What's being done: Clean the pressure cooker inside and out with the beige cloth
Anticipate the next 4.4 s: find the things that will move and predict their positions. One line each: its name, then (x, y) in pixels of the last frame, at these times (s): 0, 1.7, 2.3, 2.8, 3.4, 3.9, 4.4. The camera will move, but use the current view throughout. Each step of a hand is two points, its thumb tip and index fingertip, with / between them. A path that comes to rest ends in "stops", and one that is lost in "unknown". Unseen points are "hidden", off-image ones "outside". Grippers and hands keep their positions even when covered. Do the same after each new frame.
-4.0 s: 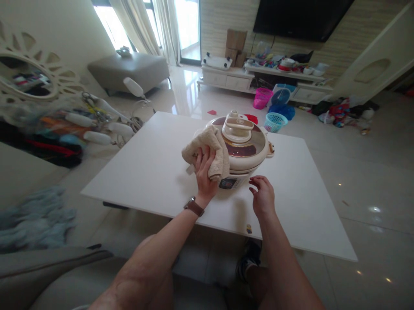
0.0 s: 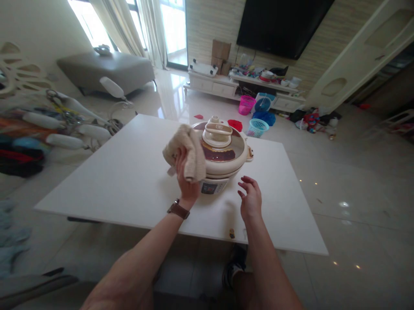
beige cloth: (185, 152) (166, 163) (194, 155) (185, 150) (222, 173) (222, 169) (226, 171)
left hand: (193, 169)/(191, 156) (168, 161)/(167, 155) (214, 169)/(215, 149) (192, 167)/(188, 151) (228, 193)/(239, 182) (223, 203)/(237, 195) (179, 171)/(172, 158)
right hand: (243, 184)/(244, 179) (245, 184)/(246, 180) (246, 185)/(246, 181) (249, 185)/(249, 182) (263, 185)/(263, 184) (223, 191)/(230, 173) (213, 184)/(232, 168)

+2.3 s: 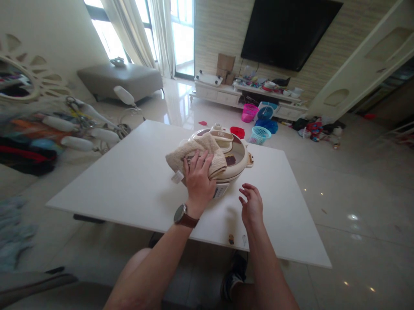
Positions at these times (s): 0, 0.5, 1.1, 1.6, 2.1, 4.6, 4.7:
beige cloth: (196, 158) (187, 154) (222, 177) (222, 173) (226, 175) (240, 184) (240, 184)
left hand: (214, 173)/(216, 154) (194, 170)/(190, 155) (227, 197)/(238, 186) (222, 206)/(236, 198) (181, 174)/(175, 161) (186, 171)/(185, 168) (186, 172)/(185, 168)
right hand: (245, 189)/(245, 186) (248, 190)/(248, 187) (261, 190)/(262, 189) (223, 195)/(230, 177) (213, 187)/(232, 173) (231, 186)/(235, 180) unknown

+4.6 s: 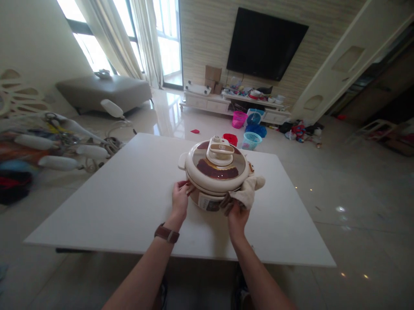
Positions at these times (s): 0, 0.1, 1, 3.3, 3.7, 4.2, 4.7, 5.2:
beige cloth: (244, 194) (244, 194) (243, 196) (237, 195) (233, 190) (230, 182) (240, 180) (234, 179)

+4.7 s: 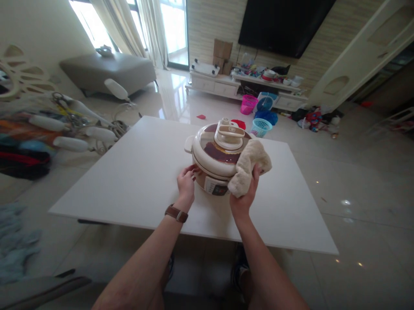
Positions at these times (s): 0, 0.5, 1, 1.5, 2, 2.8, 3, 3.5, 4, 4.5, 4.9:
beige cloth: (250, 165) (243, 165) (234, 155) (257, 159) (262, 173) (254, 181) (256, 178) (247, 189) (243, 192) (228, 199) (223, 200)
right hand: (235, 181)/(252, 167) (232, 182)/(238, 166) (226, 174)/(225, 154) (248, 173)/(259, 160) (256, 175)/(254, 174) (249, 181)/(247, 179) (252, 178)/(250, 178) (243, 191)/(241, 191) (236, 192)/(234, 191) (231, 197)/(227, 191) (229, 196)/(224, 191)

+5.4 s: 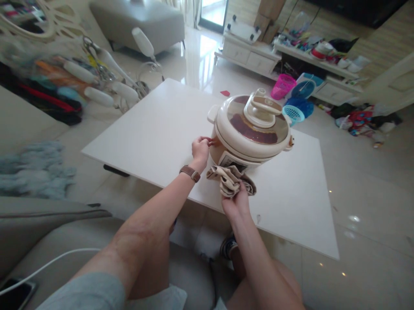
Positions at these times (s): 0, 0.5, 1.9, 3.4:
beige cloth: (232, 179) (241, 173) hidden (279, 146)
right hand: (236, 175)/(232, 170) (249, 175)/(247, 167) unknown

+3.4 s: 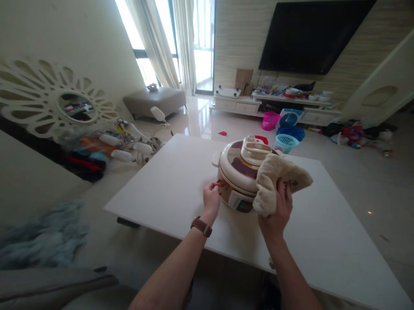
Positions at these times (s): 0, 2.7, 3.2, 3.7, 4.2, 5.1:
beige cloth: (279, 179) (288, 176) (291, 181) (293, 186) (279, 200) (289, 184)
right hand: (263, 199)/(274, 182) (272, 191)/(292, 179) unknown

